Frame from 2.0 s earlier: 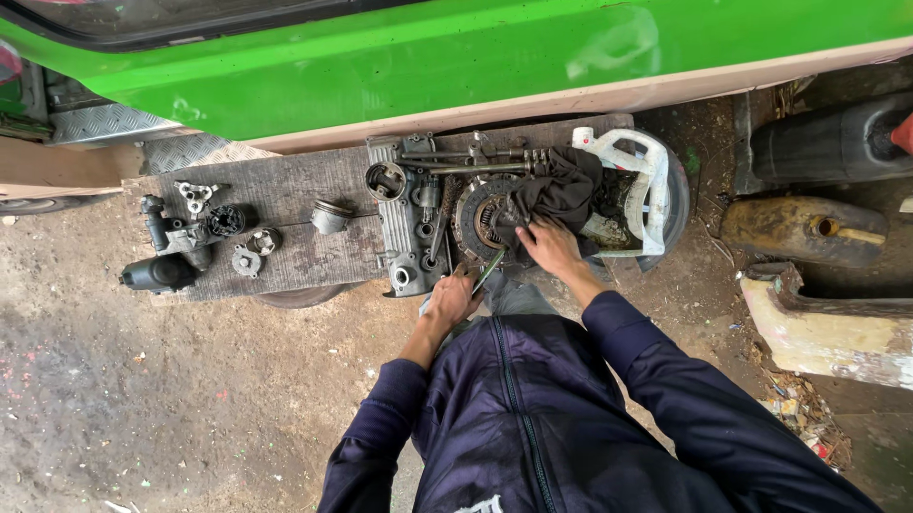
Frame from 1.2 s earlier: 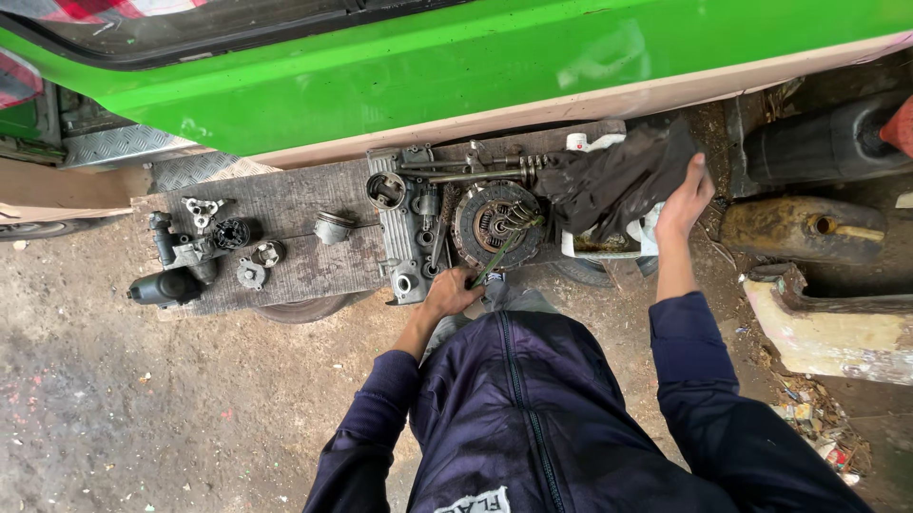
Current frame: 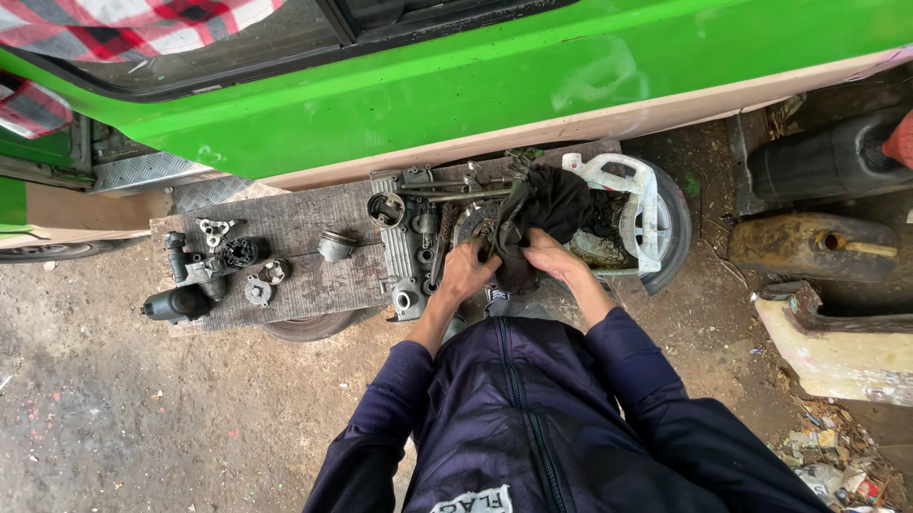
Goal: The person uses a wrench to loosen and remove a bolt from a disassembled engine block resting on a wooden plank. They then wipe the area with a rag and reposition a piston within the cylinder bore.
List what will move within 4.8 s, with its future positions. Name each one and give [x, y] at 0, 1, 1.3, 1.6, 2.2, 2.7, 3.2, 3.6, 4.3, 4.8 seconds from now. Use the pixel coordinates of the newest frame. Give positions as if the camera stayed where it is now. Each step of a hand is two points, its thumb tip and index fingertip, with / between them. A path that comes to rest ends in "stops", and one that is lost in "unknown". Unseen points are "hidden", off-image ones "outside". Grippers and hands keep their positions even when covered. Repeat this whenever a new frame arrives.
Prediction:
dark rag: [542, 211] [589, 175] stops
long metal socket wrench: [498, 221] [472, 224] [467, 232] [468, 237] [466, 217] [462, 202] [470, 200] stops
left hand: [499, 259]/[486, 247] [464, 270]/[453, 272] [459, 276]/[450, 281] [465, 267]/[458, 268] [395, 250]/[384, 247] [421, 274]/[413, 266] [422, 275]/[417, 266] [416, 301]/[407, 291] [337, 307]/[343, 306] [330, 276]/[336, 273]
right hand: [511, 250]/[507, 242] [613, 181]/[626, 156] [586, 183]/[594, 165] [481, 254]/[466, 231] [497, 216]/[476, 205] [478, 204]/[464, 193] [481, 256]/[472, 241] [463, 267]/[450, 260] [414, 282]/[409, 278] [352, 275]/[359, 245]

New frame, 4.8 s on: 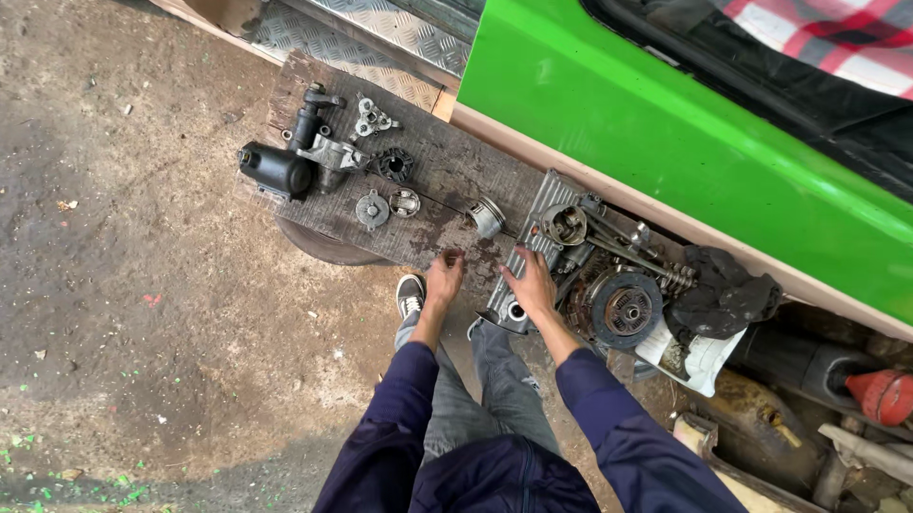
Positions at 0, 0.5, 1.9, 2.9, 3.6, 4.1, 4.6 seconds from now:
metal piston: [486, 217] [488, 223] [627, 312] [563, 296] [543, 281] stops
left hand: [466, 245]/[467, 242] [416, 303]/[416, 299] [451, 326]/[447, 319] [441, 336]/[432, 327] [516, 284]/[515, 266] [558, 320]/[559, 314] [569, 327]/[569, 322]
right hand: [493, 260]/[515, 235] [469, 240]/[508, 212] [632, 325]/[618, 326] [572, 307]/[557, 309] [546, 284]/[560, 283] [628, 360]/[618, 351] [631, 341]/[616, 337]

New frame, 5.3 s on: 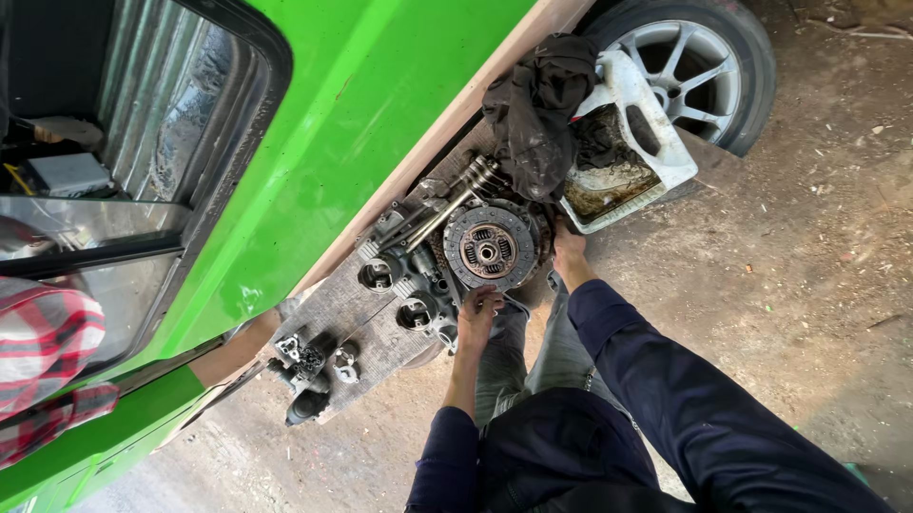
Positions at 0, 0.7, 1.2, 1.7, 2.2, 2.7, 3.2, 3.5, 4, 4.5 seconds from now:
metal piston: [414, 313] [414, 313] [414, 313] [414, 313] [427, 307] [424, 310] [432, 306] [428, 309] [431, 308] [432, 301]
thin flat metal tool: hidden [558, 238] [545, 274] [469, 293] [469, 297] [477, 294] [468, 298] [483, 290] [478, 293] [462, 288]
left hand: [490, 293]/[494, 284] [499, 275]/[502, 265] [506, 275]/[504, 268] [437, 318]/[424, 310] [456, 306]/[439, 268] [462, 310]/[434, 271] [461, 309]/[424, 288] [468, 310]/[433, 272] [469, 312]/[440, 267] [469, 301]/[432, 269]
right hand: [559, 203]/[549, 221] [567, 235]/[562, 241] [558, 287]/[559, 292] [479, 307]/[475, 282] [475, 306]/[469, 287] [478, 305]/[480, 285] [477, 307]/[479, 291] [487, 297]/[494, 288] [482, 302]/[481, 285] [466, 298]/[467, 281]

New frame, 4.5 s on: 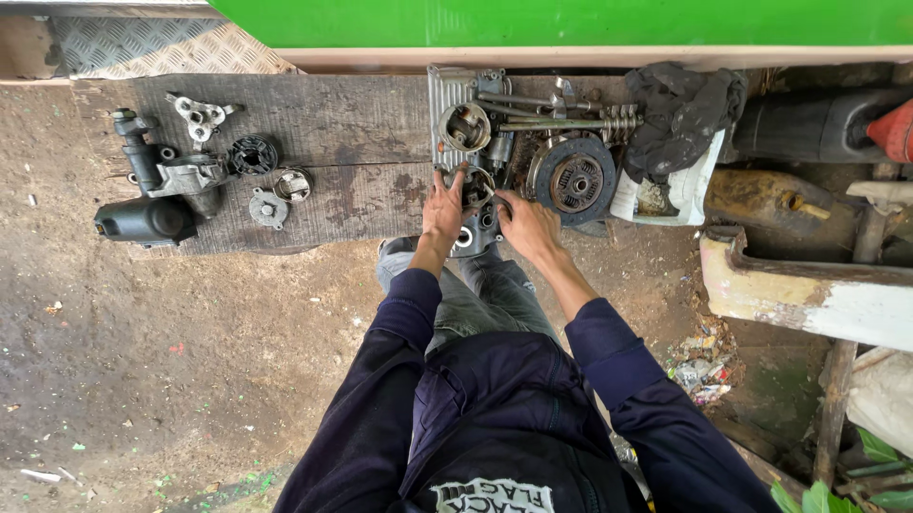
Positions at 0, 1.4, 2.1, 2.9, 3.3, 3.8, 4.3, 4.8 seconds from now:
left hand: [474, 213]/[464, 158] [475, 208]/[464, 154] [466, 205]/[471, 154] [473, 205]/[472, 157] [485, 210]/[474, 157] [490, 211]/[462, 167] [495, 208]/[461, 166] [482, 214]/[448, 168]
right hand: [501, 209]/[501, 194] [493, 215]/[501, 217] [503, 196]/[502, 187] [507, 193]/[516, 187] [507, 190]/[513, 184] [511, 212]/[497, 190] [509, 207]/[508, 190] [496, 211]/[497, 200]

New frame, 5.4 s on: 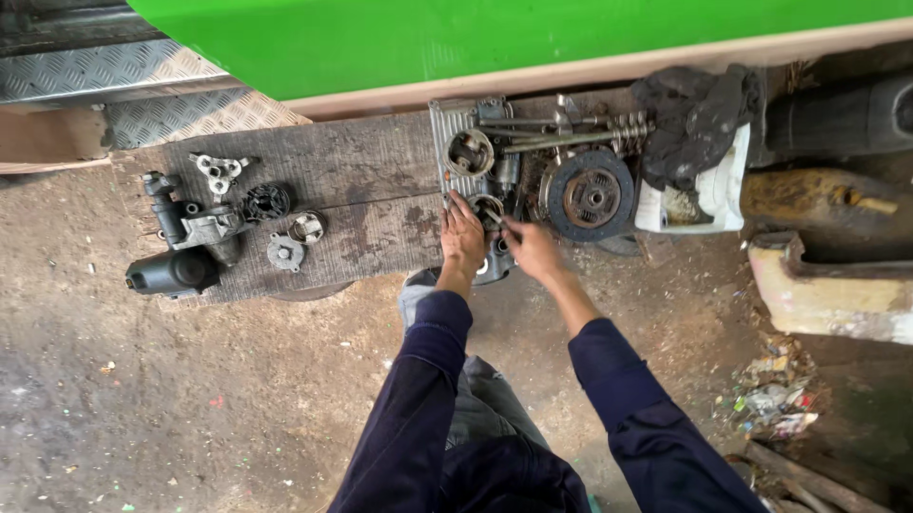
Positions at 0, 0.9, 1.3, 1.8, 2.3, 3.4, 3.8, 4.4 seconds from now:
thin flat metal tool: [501, 222] [487, 219] [494, 222] [482, 219] [483, 217] [484, 215] [483, 215] hidden
left hand: [498, 236]/[450, 190] [492, 238]/[442, 190] [489, 240]/[441, 192] [477, 232]/[443, 188] [481, 235]/[444, 191] stops
right hand: [505, 237]/[504, 224] [499, 237]/[495, 223] [506, 243]/[505, 241] [487, 237]/[490, 241] [490, 237]/[492, 237] [495, 233]/[494, 233] [498, 234]/[497, 245] [496, 231]/[499, 235]

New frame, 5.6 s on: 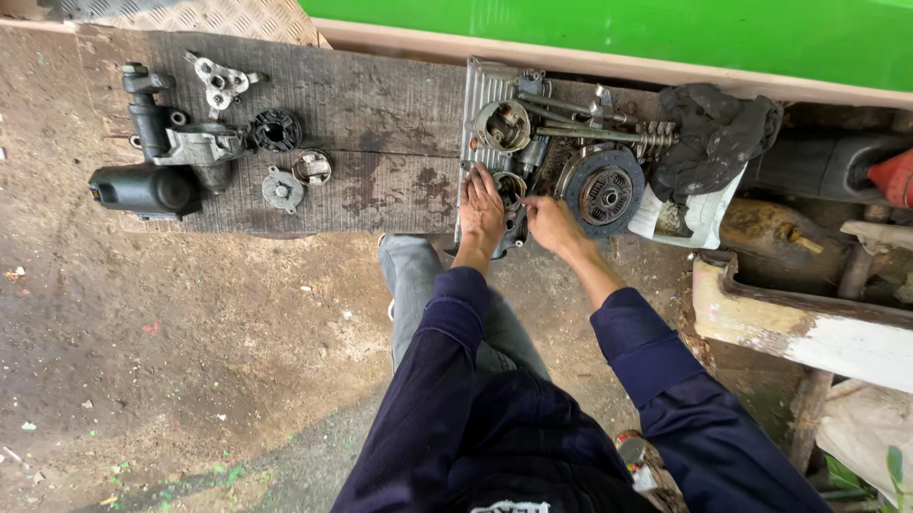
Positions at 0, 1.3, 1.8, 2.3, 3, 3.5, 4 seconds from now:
right hand: [533, 213]/[524, 203] [531, 198]/[539, 211] [530, 191]/[536, 203] [531, 191]/[538, 205] [530, 189]/[540, 179] [519, 184]/[525, 196] [528, 191]/[530, 199]

